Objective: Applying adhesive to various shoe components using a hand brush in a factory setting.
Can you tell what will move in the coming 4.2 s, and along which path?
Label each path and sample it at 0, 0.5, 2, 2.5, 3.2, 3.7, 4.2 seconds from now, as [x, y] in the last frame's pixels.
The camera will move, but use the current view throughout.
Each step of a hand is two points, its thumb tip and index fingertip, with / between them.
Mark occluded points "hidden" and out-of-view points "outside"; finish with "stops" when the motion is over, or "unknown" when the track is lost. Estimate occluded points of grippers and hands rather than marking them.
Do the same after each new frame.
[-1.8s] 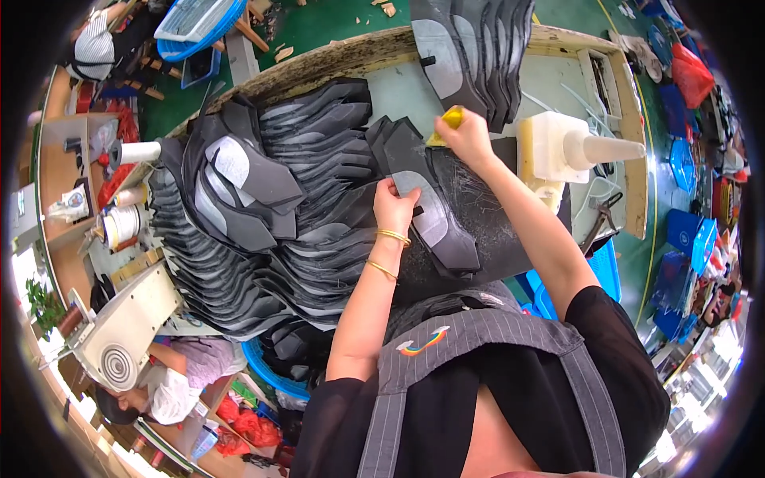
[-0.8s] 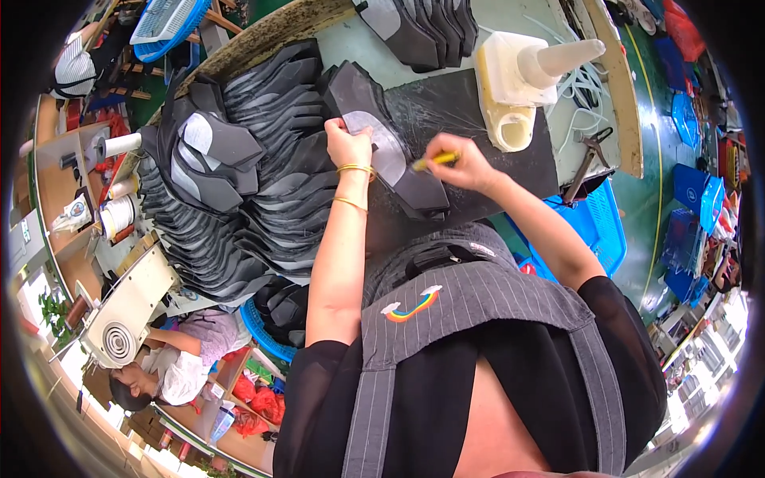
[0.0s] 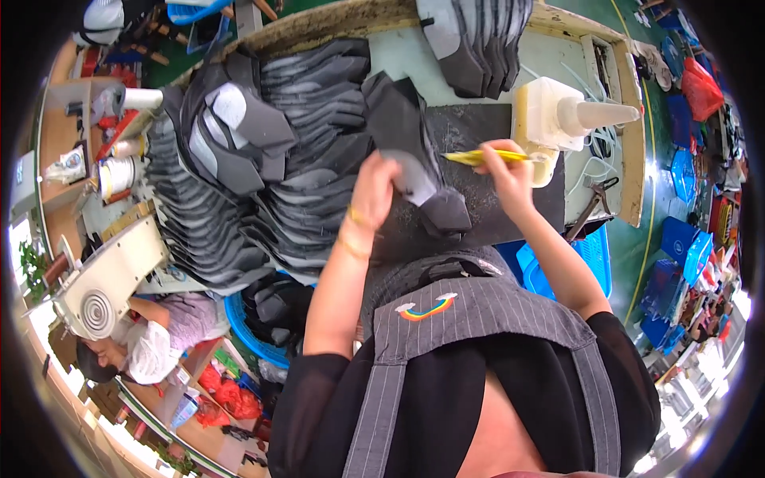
yellow glue brush: [484, 157] [560, 192] [455, 134] [481, 209] [481, 171] [566, 185] [547, 193]
black shoe piece with grey patch: [414, 167] [457, 46] [445, 39] [445, 39] [445, 39] hidden hidden
black shoe piece with grey patch: hidden [433, 168] [422, 167] [419, 166] [418, 180] [432, 77] [432, 77]
left hand: [397, 175]/[403, 166] [416, 21]/[418, 13] [404, 142]/[398, 132] [401, 131]/[392, 125] [399, 178]/[401, 156] outside [404, 144]/[405, 142]
right hand: [469, 159]/[471, 159] [559, 182]/[556, 183] [446, 137]/[450, 141] [471, 201]/[478, 201] [473, 170]/[476, 173] [563, 180]/[561, 181] [553, 181]/[548, 187]

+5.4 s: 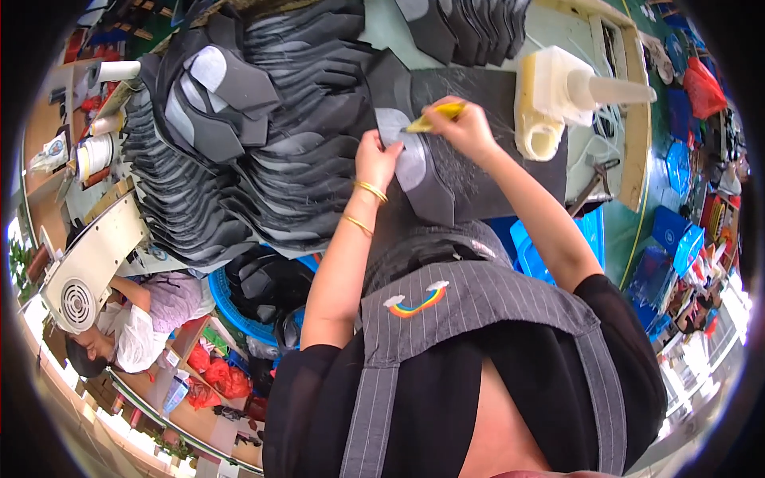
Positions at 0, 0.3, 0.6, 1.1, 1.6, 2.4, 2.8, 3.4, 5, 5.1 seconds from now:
yellow glue brush: [435, 116] [457, 163] [470, 174] [451, 208] [525, 202] [520, 186] [290, 79] [158, 98] [645, 30] [674, 88]
black shoe piece with grey patch: [405, 143] [405, 142] [402, 149] [401, 142] outside outside stops
bunch of black and grey shoe pieces: [219, 81] [219, 81] [219, 81] [219, 81] [219, 81] [219, 81] [206, 89] [100, 146] [350, 111] [386, 132]
black shoe pieces with strap: hidden hidden hidden hidden hidden hidden hidden [191, 95] outside [606, 37]
left hand: [400, 143]/[387, 134] [394, 138]/[383, 128] [374, 119]/[385, 131] [397, 140]/[391, 127] outside outside [165, 144]/[181, 143] [101, 184]/[100, 170] [390, 142]/[373, 118] [413, 163]/[394, 148]
right hand: [431, 123]/[435, 127] [451, 174]/[455, 171] [460, 171]/[462, 172] [447, 211]/[453, 206] [524, 198]/[524, 201] [518, 181]/[517, 182] [269, 104]/[280, 84] [140, 140]/[148, 115] outside unknown

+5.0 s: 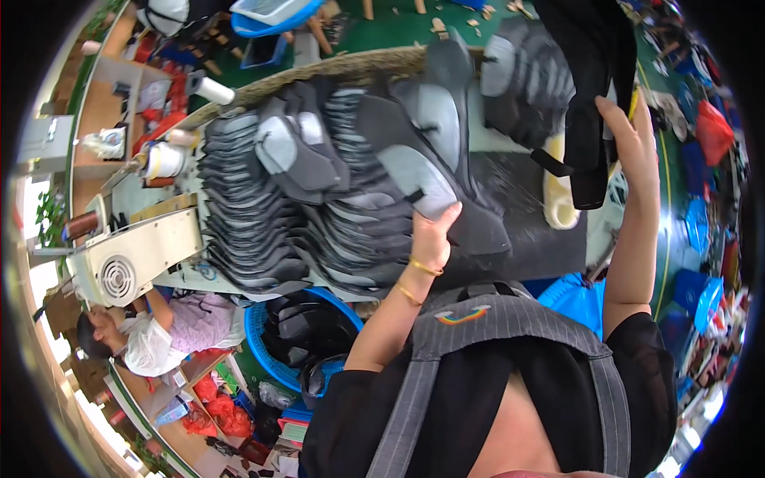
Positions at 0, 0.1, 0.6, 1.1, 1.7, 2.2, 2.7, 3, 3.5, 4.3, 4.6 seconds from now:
yellow glue brush: [631, 114] [651, 150] [473, 236] [487, 230] [510, 194] [524, 235] [580, 215] [549, 190] [498, 150] [515, 242] [519, 249]
bunch of black and grey shoe pieces: [428, 179] [448, 201] [437, 209] [441, 224] [445, 201] [470, 204] [489, 199] [466, 213] hidden hidden hidden
black shoe pieces with strap: [591, 90] [613, 120] [468, 163] [468, 163] [472, 171] hidden hidden hidden hidden hidden hidden
left hand: [456, 208]/[444, 188] [467, 229]/[451, 216] [435, 211]/[430, 201] [434, 263]/[429, 233] [443, 224]/[437, 207] [472, 178]/[453, 173] [473, 185]/[473, 177] [449, 187]/[437, 190] [466, 189]/[454, 195] [461, 186]/[456, 172] [460, 186]/[459, 173]
right hand: [600, 100]/[602, 66] [627, 131]/[641, 90] [464, 252]/[477, 225] [460, 239]/[466, 231] [486, 168]/[490, 184] [506, 223]/[511, 232] [579, 209]/[576, 212] [553, 179]/[545, 178] [493, 140]/[492, 146] [507, 245]/[512, 240] [512, 254]/[516, 250]

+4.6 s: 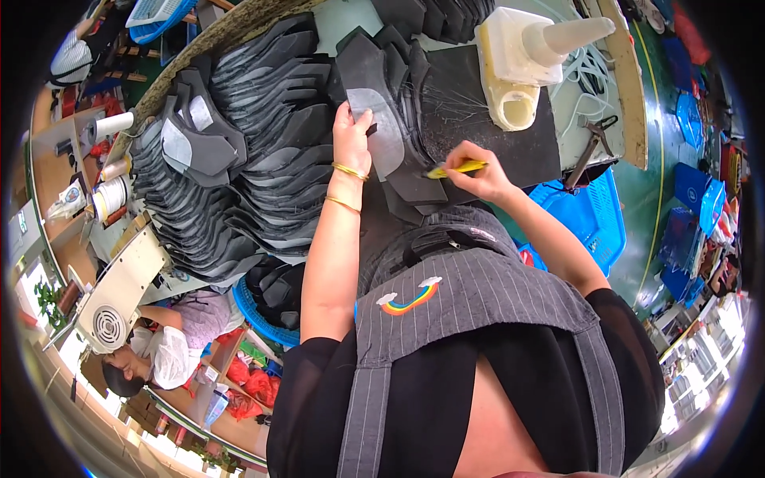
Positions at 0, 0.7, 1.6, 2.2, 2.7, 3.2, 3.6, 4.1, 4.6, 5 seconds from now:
yellow glue brush: [457, 168] [414, 153] [557, 127] [506, 114] [370, 67] [360, 55] [414, 145] [406, 137] [436, 168] [336, 124]
black shoe piece with grey patch: [380, 125] [369, 124] outside stops
black shoe piece with grey patch: hidden hidden [385, 139] [358, 140] [368, 137] [368, 137] [355, 145] [355, 129] [358, 129] [360, 133]
left hand: [368, 113]/[364, 98] [351, 120]/[357, 102] [393, 131]/[370, 122] [361, 126]/[331, 133] [351, 129]/[340, 136] [351, 126]/[345, 126] [345, 150]/[338, 142] [337, 117]/[327, 115] [338, 113]/[330, 111] [294, 114]/[341, 111]
right hand: [449, 176]/[453, 170] [406, 154]/[411, 146] [557, 122]/[554, 121] [503, 100]/[496, 98] [362, 70]/[370, 70] [348, 56]/[355, 60] [402, 153]/[409, 149] [394, 146]/[399, 140] [428, 169]/[432, 165] [340, 132]/[331, 128]

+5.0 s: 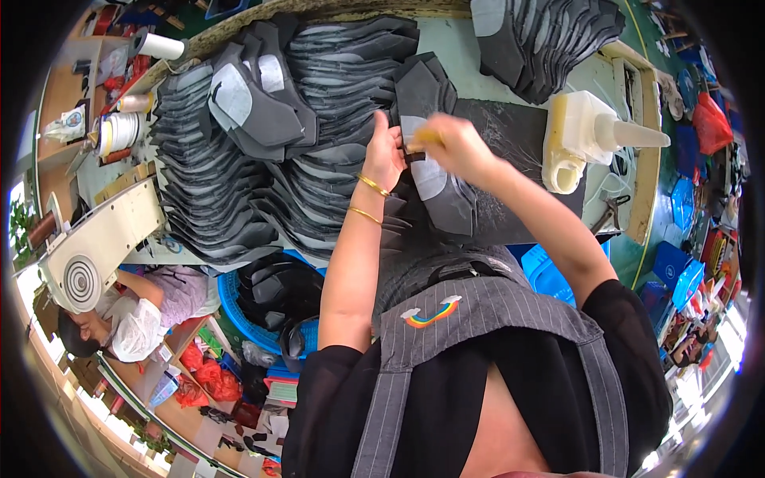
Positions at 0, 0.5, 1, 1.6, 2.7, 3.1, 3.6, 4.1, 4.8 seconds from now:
yellow glue brush: [424, 139] [568, 180] [578, 178] [470, 79] [471, 163] [450, 125] [492, 179] [524, 168] [574, 196]
black shoe piece with grey patch: [428, 153] [461, 69] [475, 19] [475, 19] [475, 19] [475, 19] [475, 19] hidden hidden
black shoe piece with grey patch: hidden [455, 161] [450, 141] [433, 141] [429, 140] [433, 144] [425, 142] outside [461, 15]
black shoe piece with grey patch: hidden hidden hidden hidden hidden hidden hidden [435, 159] [429, 179]
left hand: [376, 113]/[420, 126] [443, 42]/[454, 37] [428, 133]/[402, 128] [425, 139]/[400, 130] [415, 125]/[407, 111] [385, 107]/[414, 115] [405, 140]/[411, 123] outside [426, 181]/[423, 165]
right hand: [425, 147]/[418, 140] [568, 173]/[563, 170] [576, 170]/[572, 175] [467, 66]/[464, 75] [469, 174]/[473, 170] [440, 119]/[444, 130] [487, 172]/[489, 171] [522, 161]/[520, 165] [576, 179]/[570, 184]

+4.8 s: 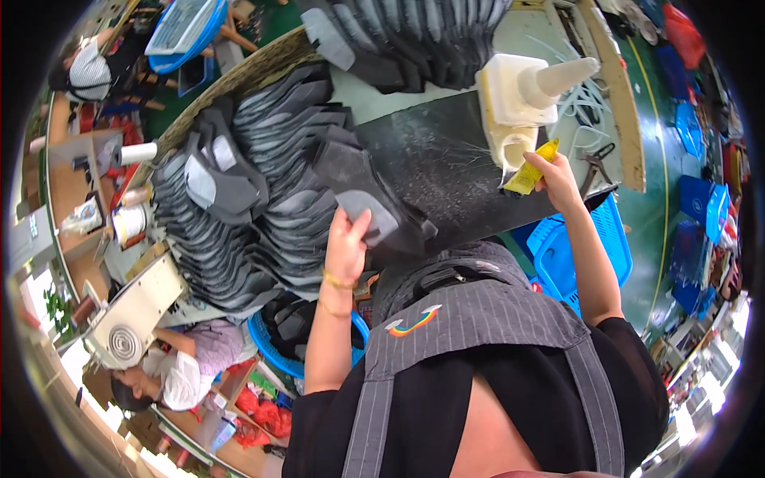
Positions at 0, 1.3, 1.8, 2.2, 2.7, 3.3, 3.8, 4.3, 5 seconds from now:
yellow glue brush: [531, 168] [371, 148] [431, 186] [412, 162] [419, 148] [509, 186] [532, 201] [496, 249] [528, 182]
black shoe piece with grey patch: [366, 206] [369, 184] [366, 182] [367, 184] [363, 192] [313, 48] stops
black shoe piece with grey patch: hidden hidden hidden hidden hidden [373, 192] [374, 223] [381, 226] [385, 204]
left hand: [360, 209]/[357, 194] [353, 180]/[352, 180] [348, 175]/[346, 169] [323, 176]/[347, 165] [346, 199]/[345, 180] [353, 171]/[350, 176] [358, 227]/[362, 203] [343, 215]/[350, 192] [373, 180]/[361, 146]
right hand: [526, 151]/[523, 158] [367, 153]/[375, 154] [421, 192]/[426, 190] [397, 169]/[404, 172] [410, 155]/[414, 157] [503, 182]/[504, 179] [522, 207]/[508, 184] [486, 255]/[488, 249] [526, 166]/[521, 170]

